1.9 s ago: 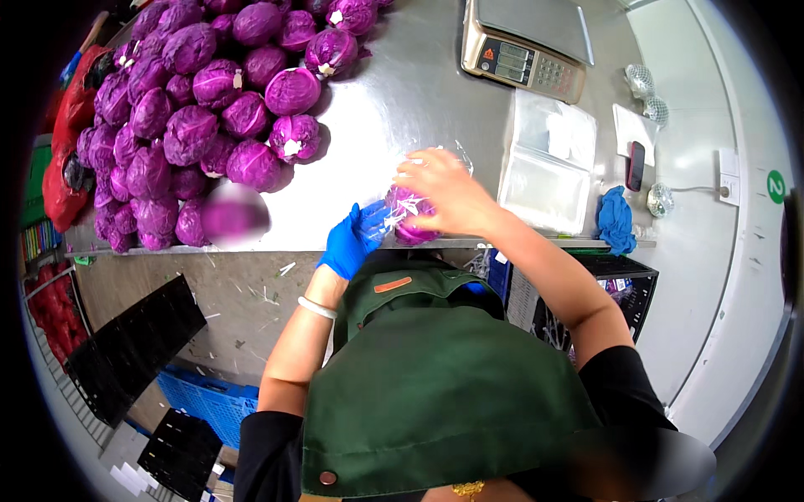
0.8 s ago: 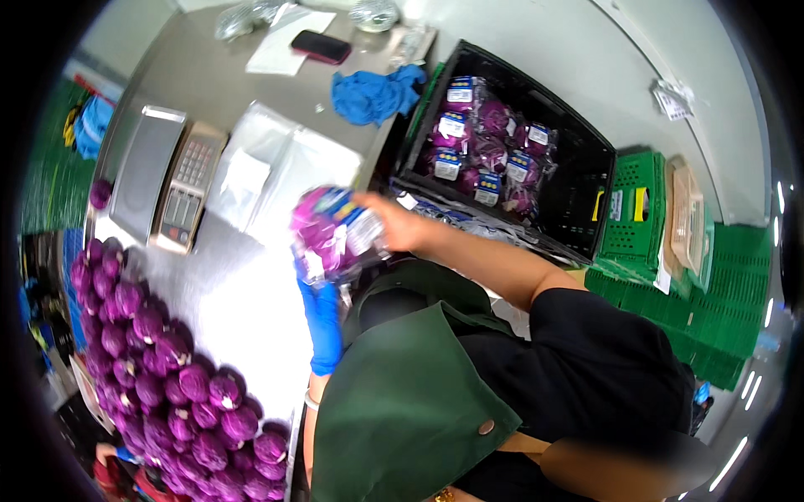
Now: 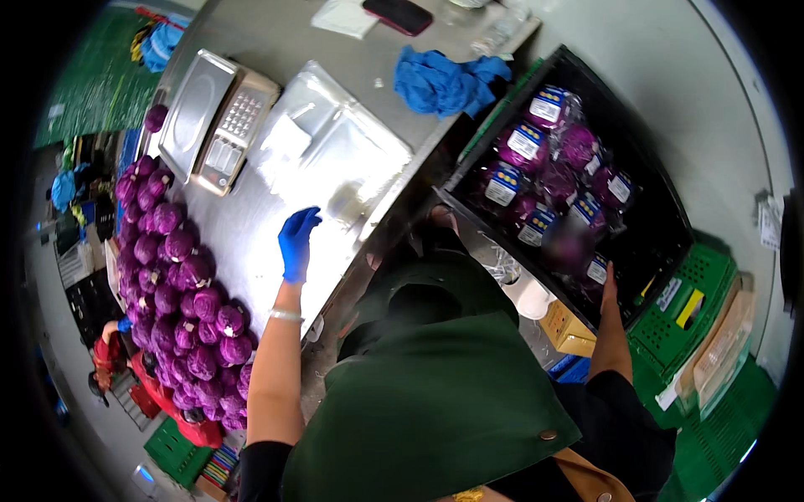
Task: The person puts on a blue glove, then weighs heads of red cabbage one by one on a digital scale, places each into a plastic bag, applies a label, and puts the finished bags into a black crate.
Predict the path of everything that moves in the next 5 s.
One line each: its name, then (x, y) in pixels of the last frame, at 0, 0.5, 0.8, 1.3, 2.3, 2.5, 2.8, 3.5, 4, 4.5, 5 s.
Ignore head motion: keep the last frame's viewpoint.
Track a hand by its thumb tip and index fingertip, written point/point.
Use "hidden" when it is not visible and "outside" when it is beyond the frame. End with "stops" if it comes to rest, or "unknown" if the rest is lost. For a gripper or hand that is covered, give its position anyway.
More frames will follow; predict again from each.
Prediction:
red cabbage: (202, 363) (202, 363) (202, 363) (202, 363) (276, 311) (285, 296) (261, 308) (289, 315) (289, 315) (289, 315) (304, 301)
clear plastic bag with label: (329, 163) (315, 170) (265, 236) (238, 261) (239, 293) (263, 287) (249, 316) (296, 350) (306, 338) (300, 341) (296, 311)
left hand: (314, 220)/(316, 211) (317, 195)/(316, 186) (297, 268)/(297, 256) (281, 285)/(270, 275) (290, 328)/(261, 302) (301, 321)/(281, 291) (274, 338)/(246, 311) (325, 366)/(322, 352) (344, 370)/(314, 360) (327, 359)/(305, 353) (294, 338)/(306, 321)
right hand: (608, 264)/(602, 269) (368, 240)/(349, 235) (334, 242)/(325, 233) (226, 363)/(202, 375) (286, 314)/(277, 275) (295, 288)/(309, 266) (265, 286)/(250, 279) (336, 374)/(319, 366) (457, 264)/(456, 258) (318, 318)/(313, 323) (268, 301)/(254, 289)

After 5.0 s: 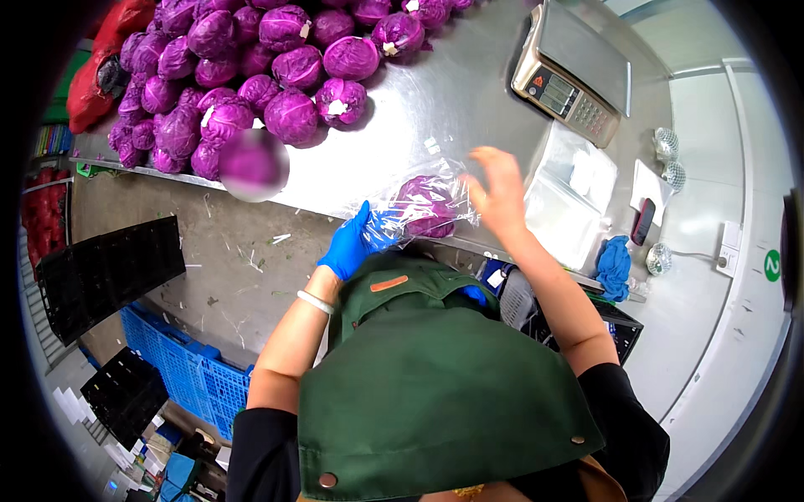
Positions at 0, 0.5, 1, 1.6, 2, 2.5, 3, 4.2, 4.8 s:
red cabbage: (427, 206) (419, 210) (501, 196) (539, 402) (518, 403) hidden hidden hidden hidden
clear plastic bag with label: (421, 203) (419, 210) (548, 210) (533, 399) (513, 402) hidden hidden hidden hidden
red cabbage: (350, 59) (350, 59) (350, 59) (350, 59) (350, 59) (350, 59) (350, 59) (464, 202) (421, 183)
clear plastic bag with label: hidden hidden hidden hidden (568, 207) (560, 212) (448, 146) (452, 128) (435, 197)
left hand: (365, 203)/(391, 209) (409, 205)/(405, 179) (462, 177)/(459, 177) (521, 265)/(515, 263) (542, 215)/(543, 211) (544, 209)/(552, 208) (447, 203)/(456, 192) (423, 204)/(470, 178) (378, 208)/(376, 187)
right hand: (459, 183)/(470, 160) (425, 232)/(408, 188) (513, 211)/(512, 190) (540, 421)/(538, 407) (524, 408)/(517, 403) (540, 273)/(542, 257) (439, 133)/(426, 100) (476, 198)/(483, 188) (472, 231)/(481, 238)

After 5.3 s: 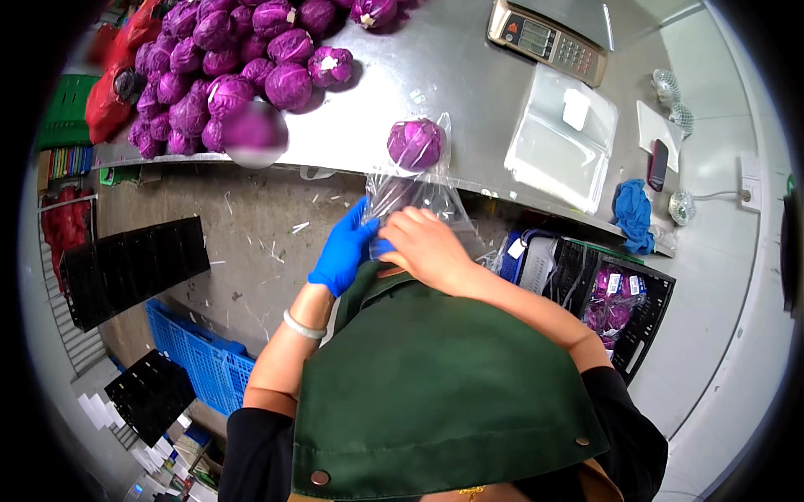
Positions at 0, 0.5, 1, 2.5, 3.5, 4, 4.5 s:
bagged red cabbage: (577, 383) (577, 383) (577, 383) (577, 383) (554, 389) (516, 386) (353, 356)
red cabbage: hidden hidden hidden (606, 382) (576, 397) (541, 401) (360, 394)
clear plastic bag with label: hidden hidden hidden (606, 382) (576, 397) (541, 401) (360, 394)
red cabbage: (415, 144) (415, 144) (415, 144) (517, 166) (583, 379) (560, 393) (367, 411)
clear plastic bag with label: (415, 182) (409, 181) (409, 174) (531, 170) (586, 384) (560, 398) (367, 416)
black crate of bagged cabbages: (616, 305) (616, 305) (616, 305) (616, 305) (588, 354) (559, 368) (421, 388)
left hand: (375, 222)/(373, 201) (355, 254)/(360, 212) (365, 218)/(379, 195) (492, 131)/(496, 147) (617, 231)/(618, 221) (622, 261)/(632, 263) (541, 359)/(536, 353)
right hand: (390, 261)/(392, 240) (535, 320)/(528, 313) (443, 200)/(435, 195) (544, 179)/(534, 157) (558, 407)/(557, 417) (524, 407)/(511, 401) (325, 382)/(320, 370)

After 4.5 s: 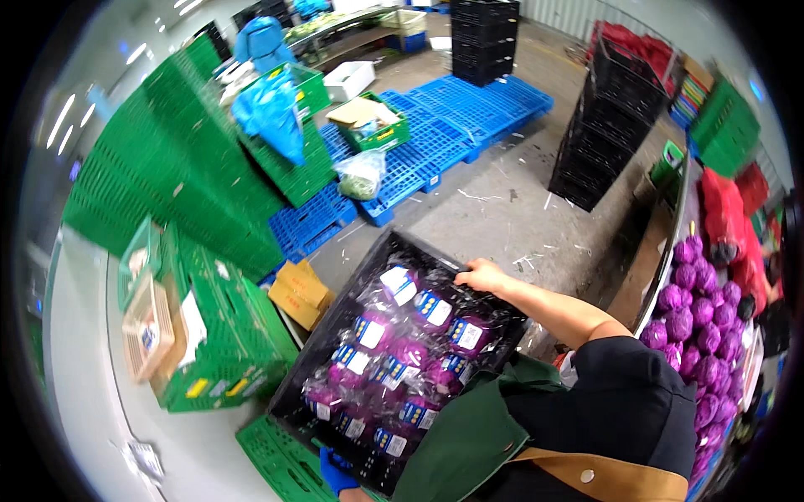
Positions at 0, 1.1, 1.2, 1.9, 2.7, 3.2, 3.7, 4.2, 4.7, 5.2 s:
bagged red cabbage: (469, 335) (555, 135) (554, 131) (546, 92) (543, 110) (533, 108) (527, 95) (527, 95) hidden hidden
red cabbage: (432, 312) (554, 120) (553, 117) (544, 89) (544, 111) (539, 111) (532, 95) (532, 95) hidden hidden
clear plastic bag with label: (432, 312) (554, 120) (553, 117) (544, 89) (544, 111) (539, 111) (532, 95) (532, 95) hidden hidden
red cabbage: (396, 287) (553, 115) (553, 112) (541, 87) (546, 108) (545, 110) (538, 91) (538, 91) hidden hidden
clear plastic bag with label: (396, 287) (553, 117) (553, 114) (541, 88) (546, 109) (545, 110) (538, 91) (538, 91) hidden hidden
black crate of bagged cabbages: (396, 364) (510, 123) (510, 120) (511, 87) (519, 106) (520, 104) (518, 87) (518, 87) (518, 87) hidden
empty black crate: (628, 82) (628, 82) (628, 82) (628, 82) (628, 82) (628, 82) (628, 82) (628, 82) (625, 79) (625, 170)
left hand: (324, 448)/(334, 448) (433, 119)/(432, 123) (435, 114)/(433, 117) (451, 74)/(453, 77) (475, 93)/(473, 94) (490, 83)/(489, 87) (508, 106)/(508, 106) (504, 102)/(503, 106) (577, 50)/(587, 61) (615, 100)/(611, 114)
right hand: (455, 282)/(462, 278) (583, 144)/(586, 148) (581, 141)/(584, 144) (565, 107)/(568, 108) (561, 124)/(562, 125) (551, 123)/(553, 125) (535, 99)/(536, 101) (589, 61)/(592, 56) (622, 52)/(629, 54) (637, 109)/(641, 113)

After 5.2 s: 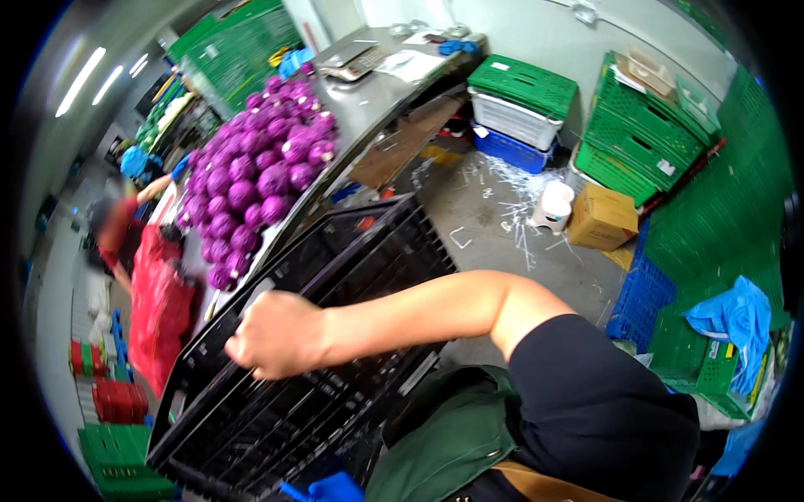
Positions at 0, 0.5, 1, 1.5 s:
empty black crate: (301, 358) (481, 152) (511, 82) (529, 71)
left hand: (278, 468)/(294, 444) (430, 182)/(448, 182) (486, 91)/(493, 101) (429, 111)/(434, 115)
right hand: (263, 369)/(263, 349) (492, 121)/(502, 110) (538, 61)/(542, 58) (546, 71)/(552, 69)

